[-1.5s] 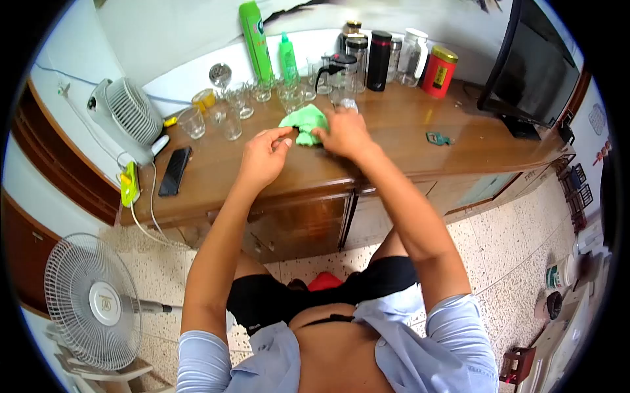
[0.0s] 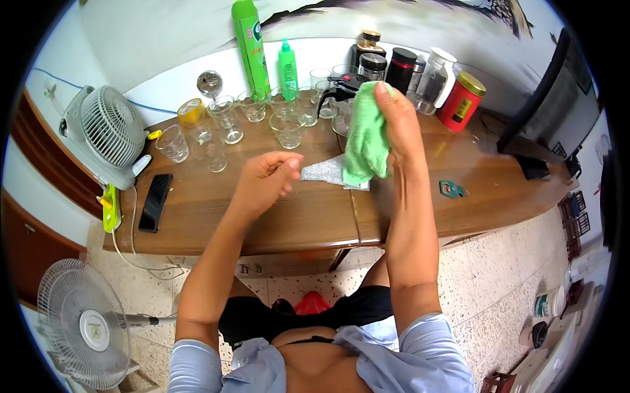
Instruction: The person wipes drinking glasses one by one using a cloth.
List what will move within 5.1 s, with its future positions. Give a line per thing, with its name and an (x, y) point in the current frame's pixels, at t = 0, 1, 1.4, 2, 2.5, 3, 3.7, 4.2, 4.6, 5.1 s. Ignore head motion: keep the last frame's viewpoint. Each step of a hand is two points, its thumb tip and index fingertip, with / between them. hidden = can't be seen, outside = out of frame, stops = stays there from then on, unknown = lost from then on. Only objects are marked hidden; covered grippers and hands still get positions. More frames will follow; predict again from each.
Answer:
green cloth: (366, 136) (228, 187) (286, 159) (263, 156) (257, 179) (262, 176) (257, 164) (267, 169) (263, 159) (269, 159)
clear drinking glass: (287, 128) (280, 122) (301, 126) (282, 131) (273, 152) (276, 154) (270, 147) (278, 140) (280, 141) (284, 141)
left hand: (297, 163)/(302, 158) (222, 170)/(235, 150) (288, 125)/(298, 123) (295, 157)/(292, 133) (290, 163)/(289, 143) (279, 146)/(289, 144) (262, 128)/(286, 131) (272, 139)/(286, 138) (270, 139)/(281, 137) (268, 136)/(269, 133)
right hand: (377, 86)/(365, 94) (268, 127)/(293, 96) (293, 117)/(290, 108) (278, 124)/(292, 136) (270, 140)/(289, 150) (275, 140)/(293, 153) (273, 134)/(286, 142) (272, 138)/(284, 146) (274, 137)/(278, 137) (282, 131)/(286, 128)

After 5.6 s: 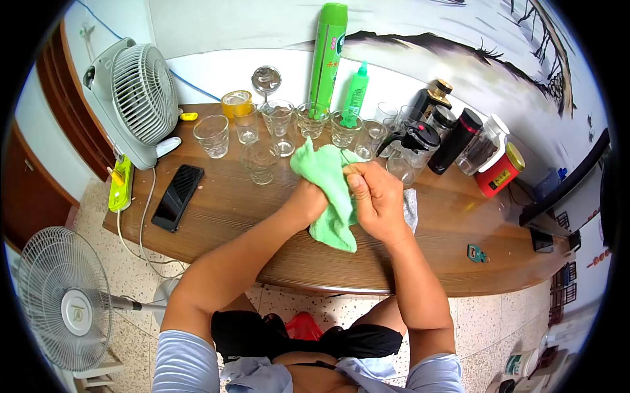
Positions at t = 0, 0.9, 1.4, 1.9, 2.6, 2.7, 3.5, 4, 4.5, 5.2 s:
green cloth: (330, 192) (307, 206) (323, 166) (314, 166) (307, 175) (318, 162) (322, 202) (332, 201) (331, 196) (330, 191)
clear drinking glass: (350, 174) (338, 185) (351, 171) (346, 168) (340, 174) (345, 169) (339, 187) (348, 185) (350, 181) (351, 175)
left hand: (345, 175)/(348, 169) (325, 164)/(342, 169) (334, 165)/(340, 157) (330, 170)/(333, 159) (321, 164)/(331, 162) (332, 170)/(332, 160) (349, 180)/(361, 170) (379, 193)/(380, 179) (342, 163)/(362, 165) (337, 157)/(355, 164)
right hand: (350, 177)/(349, 174) (357, 183)/(360, 185) (354, 177)/(359, 186) (351, 176)/(353, 184) (352, 181)/(359, 187) (350, 176)/(355, 183) (352, 197)/(357, 191) (362, 191)/(370, 194) (359, 187)/(362, 187) (356, 188)/(367, 191)

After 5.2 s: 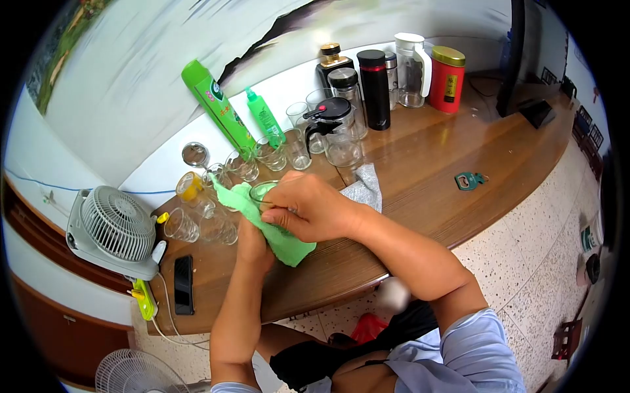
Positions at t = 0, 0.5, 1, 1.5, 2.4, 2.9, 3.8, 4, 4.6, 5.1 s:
green cloth: (268, 224) (284, 240) (269, 241) (264, 229) (263, 235) (262, 229) (260, 236) (257, 238) (267, 235) (263, 219)
clear drinking glass: (269, 204) (277, 214) (268, 225) (268, 213) (265, 218) (264, 210) (260, 224) (257, 215) (264, 221) (275, 212)
left hand: (253, 195)/(277, 188) (254, 202)/(282, 192) (249, 200)/(273, 189) (255, 196)/(272, 190) (259, 195)/(276, 185) (255, 202)/(270, 192) (264, 195)/(277, 182) (252, 195)/(268, 179) (267, 198)/(277, 189) (244, 197)/(269, 193)
right hand: (268, 218)/(282, 212) (265, 210)/(281, 212) (262, 222)/(263, 217) (251, 228)/(270, 208) (258, 224)/(268, 211) (256, 224)/(272, 207) (257, 250)/(272, 218) (256, 226)/(266, 204) (254, 235)/(274, 214) (265, 224)/(268, 207)

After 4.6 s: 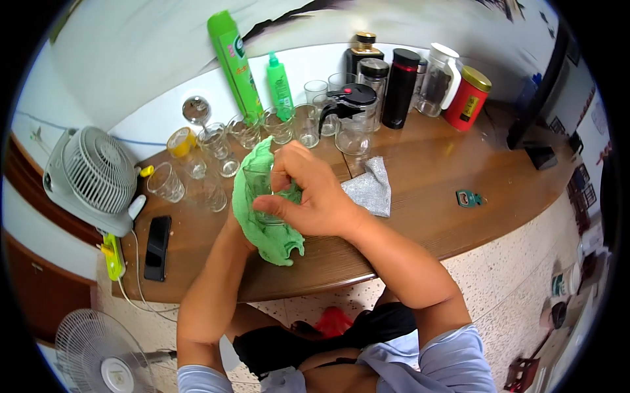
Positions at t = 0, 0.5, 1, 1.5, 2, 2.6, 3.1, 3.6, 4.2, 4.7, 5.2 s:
green cloth: (264, 208) (264, 190) (257, 200) (260, 206) (261, 207) (277, 218) (273, 212) (265, 210) (268, 216) (269, 217) (272, 212)
clear drinking glass: (267, 193) (280, 185) (264, 180) (266, 189) (268, 182) (280, 196) (284, 203) (271, 189) (262, 182) (265, 182) (266, 179)
left hand: (274, 168)/(285, 162) (249, 162)/(275, 164) (242, 161)/(274, 155) (267, 172)/(282, 166) (262, 167)/(283, 156) (288, 186)/(287, 166) (283, 191)/(280, 176) (270, 181)/(266, 173) (262, 172)/(264, 166) (266, 169)/(274, 169) (271, 176)/(271, 170)
right hand: (257, 206)/(284, 187) (267, 196)/(277, 178) (273, 188)/(278, 171) (258, 214)/(276, 182) (261, 216)/(260, 131) (289, 197)/(243, 155) (287, 227)/(258, 172) (259, 185)/(284, 172) (270, 178)/(273, 158) (270, 169)/(283, 149) (274, 162)/(288, 160)

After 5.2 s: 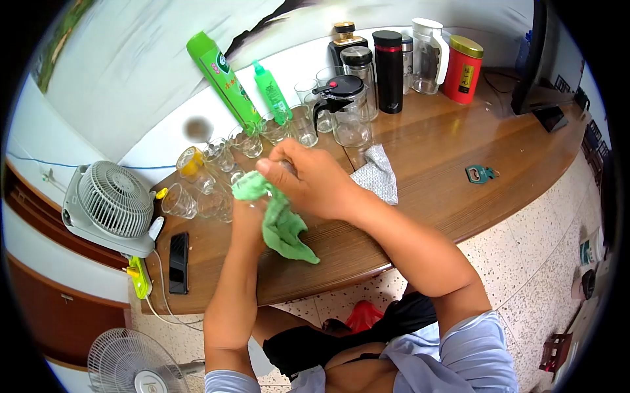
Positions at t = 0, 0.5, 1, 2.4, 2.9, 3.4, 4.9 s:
green cloth: (277, 216) (275, 212) (272, 212) (272, 223) (273, 220) (270, 215) (267, 226)
right hand: (263, 169)/(281, 164) (270, 165)/(278, 166) (270, 167)/(279, 172) (260, 168)/(270, 161) (266, 169)/(278, 172) (269, 169)/(278, 168) (261, 185)/(266, 163)

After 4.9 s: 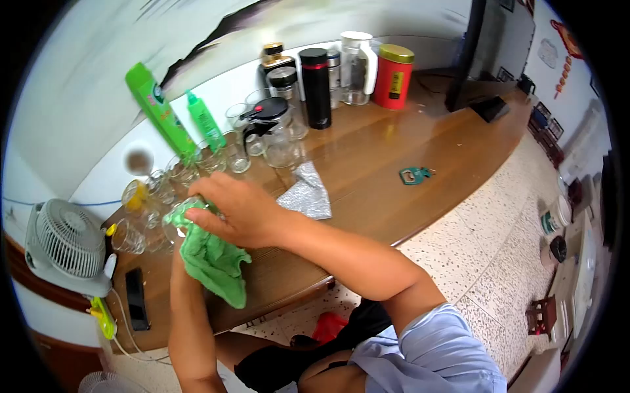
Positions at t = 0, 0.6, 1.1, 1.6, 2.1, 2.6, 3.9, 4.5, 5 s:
green cloth: (209, 253) (210, 256) (209, 253) (206, 247) (212, 247) (209, 242) (219, 248) (212, 243) (212, 237)
clear drinking glass: (189, 218) (187, 221) (186, 219) (187, 214) (199, 216) (199, 217) (208, 217) (202, 212) (212, 217)
left hand: (206, 202)/(211, 201) (204, 208)/(212, 198) (205, 203)/(210, 202) (205, 204)/(211, 203) (199, 210)/(200, 210) (206, 217)/(199, 209) (212, 214)/(215, 207) (198, 208)/(205, 203) (208, 212)/(207, 207)
right hand: (193, 216)/(197, 194) (193, 213)/(204, 198) (194, 219)/(196, 194) (194, 210)/(198, 181) (195, 198)/(207, 200) (191, 199)/(205, 199) (193, 207)/(207, 194) (190, 214)/(196, 184) (192, 200)/(207, 194)

